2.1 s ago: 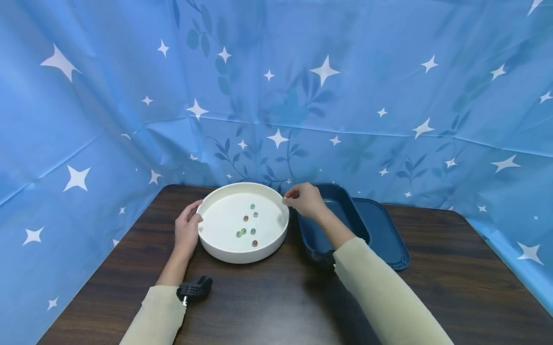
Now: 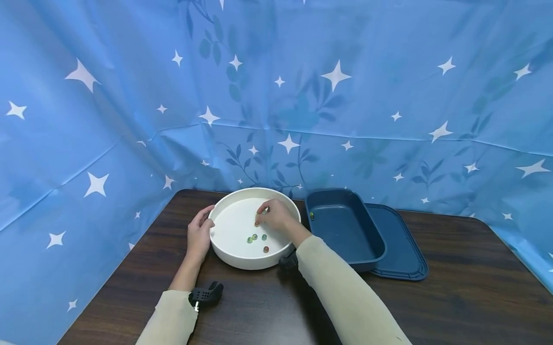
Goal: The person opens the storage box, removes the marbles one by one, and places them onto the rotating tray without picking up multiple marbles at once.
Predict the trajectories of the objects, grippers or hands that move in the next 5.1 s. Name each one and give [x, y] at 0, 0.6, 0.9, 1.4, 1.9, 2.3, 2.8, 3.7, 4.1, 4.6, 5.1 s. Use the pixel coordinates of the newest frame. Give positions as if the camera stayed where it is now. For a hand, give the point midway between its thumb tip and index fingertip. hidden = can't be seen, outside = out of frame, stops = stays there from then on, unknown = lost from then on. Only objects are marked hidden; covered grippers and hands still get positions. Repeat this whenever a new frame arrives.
dark brownish glass marble: hidden hidden hidden hidden hidden [313, 218] [314, 209] [282, 195] [265, 201] [260, 212] [261, 217]
right hand: [261, 217] [283, 191] [307, 190] [319, 206] [317, 217] [317, 218] [320, 211] [285, 194] [268, 202] [264, 212] [264, 217]

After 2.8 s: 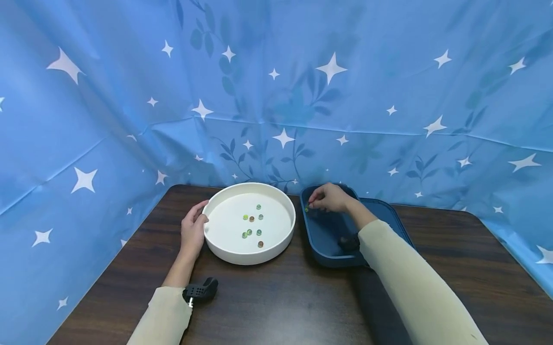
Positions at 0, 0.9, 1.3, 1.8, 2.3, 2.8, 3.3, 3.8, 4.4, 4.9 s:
dark brownish glass marble: [309, 204] [277, 190] [259, 196] [255, 207] [255, 212] [250, 215] stops
right hand: [315, 205] [279, 189] [262, 197] [259, 207] [259, 212] [264, 198] [295, 188] [314, 201] [312, 216] [313, 216]

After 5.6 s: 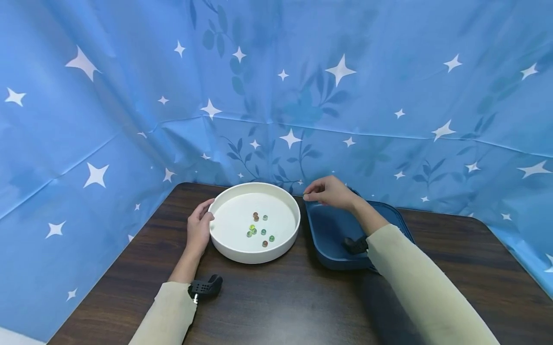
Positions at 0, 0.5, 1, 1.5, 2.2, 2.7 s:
pale green glass marble: [305, 197] [283, 198] [263, 203] [262, 212] stops
right hand: [308, 198] [284, 199] [266, 205] [264, 212] [265, 204] [294, 206]

